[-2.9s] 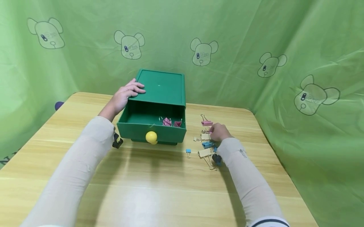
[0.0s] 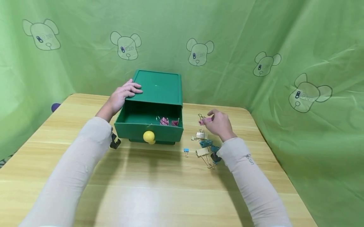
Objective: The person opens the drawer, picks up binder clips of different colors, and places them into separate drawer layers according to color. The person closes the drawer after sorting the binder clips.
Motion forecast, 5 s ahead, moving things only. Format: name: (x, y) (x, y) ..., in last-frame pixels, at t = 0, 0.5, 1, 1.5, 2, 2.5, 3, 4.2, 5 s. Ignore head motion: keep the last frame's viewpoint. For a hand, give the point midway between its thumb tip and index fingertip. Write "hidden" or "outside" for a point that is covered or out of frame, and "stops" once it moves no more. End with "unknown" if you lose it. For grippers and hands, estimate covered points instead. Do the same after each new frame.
medium pink binder clip: (208, 119) (206, 117) (201, 114) (198, 114) (195, 111) (193, 109) (192, 107) (173, 110) (175, 122)
right hand: (214, 117) (211, 116) (206, 114) (203, 113) (201, 112) (199, 110) (198, 108) (182, 112) (188, 107)

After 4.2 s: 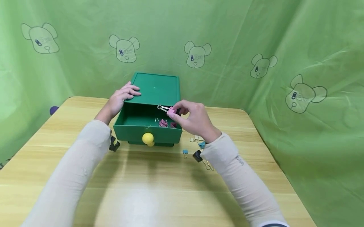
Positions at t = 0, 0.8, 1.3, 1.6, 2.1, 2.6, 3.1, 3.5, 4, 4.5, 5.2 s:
medium pink binder clip: (171, 112) (174, 124) stops
large pink binder clip: hidden hidden hidden hidden (202, 123) (202, 124) (205, 130) (206, 128) (209, 125) (210, 121) (206, 117)
right hand: (180, 113) (186, 109) (199, 110) (203, 115) (210, 121) (211, 124) (213, 131) (214, 130) (215, 125) (215, 121) (211, 116)

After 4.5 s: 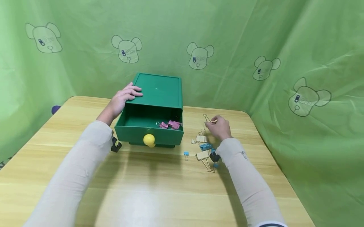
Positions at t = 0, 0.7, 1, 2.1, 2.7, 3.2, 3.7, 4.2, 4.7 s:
large pink binder clip: (212, 122) (208, 118) (207, 117) (206, 111) (202, 109) (200, 106) (194, 104) (188, 106) (177, 111)
right hand: (217, 122) (213, 118) (212, 116) (209, 111) (208, 109) (206, 106) (202, 104) (196, 107) (186, 112)

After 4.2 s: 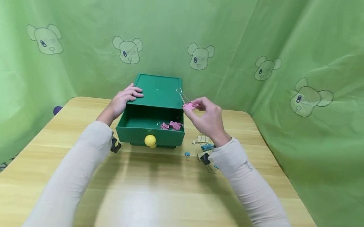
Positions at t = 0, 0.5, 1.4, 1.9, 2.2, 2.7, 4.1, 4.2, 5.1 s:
green top drawer with yellow knob: (151, 132) (151, 132) (151, 132) (151, 132) (151, 132) (153, 120) (153, 114) stops
green middle drawer with yellow knob: (152, 146) (152, 146) (152, 146) (152, 146) (152, 146) (152, 146) (153, 130) (153, 131) (149, 149)
large pink binder clip: (189, 107) (178, 112) (167, 113) (167, 113) (167, 113) hidden hidden hidden hidden
left hand: (148, 95) (147, 95) (148, 95) (130, 99) (130, 113) (139, 107) (151, 103) stops
right hand: (197, 107) (187, 113) (184, 113) (193, 110) (191, 116) (189, 113) (159, 136) (158, 137) (156, 161)

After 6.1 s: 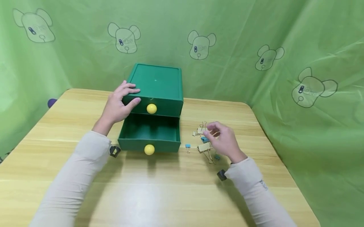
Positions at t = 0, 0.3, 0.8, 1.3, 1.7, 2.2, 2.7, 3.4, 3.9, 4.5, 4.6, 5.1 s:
large blue binder clip: (219, 145) (219, 145) (219, 145) (219, 148) (222, 144) (219, 140) (215, 138) (208, 138) (203, 138) (197, 138) (196, 138) (190, 136)
right hand: (214, 130) (227, 134) (227, 146) (230, 148) (232, 145) (230, 142) (227, 141) (220, 141) (215, 140) (210, 140) (208, 140) (203, 137)

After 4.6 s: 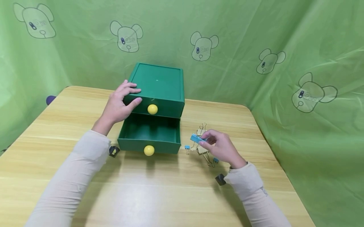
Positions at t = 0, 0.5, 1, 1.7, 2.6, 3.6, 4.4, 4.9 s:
large blue binder clip: (197, 139) (191, 137) (189, 136) (188, 133) (177, 130) (166, 133) (170, 138) (170, 138)
right hand: (209, 141) (204, 139) (203, 138) (201, 134) (191, 131) (182, 130) (193, 127) (196, 134)

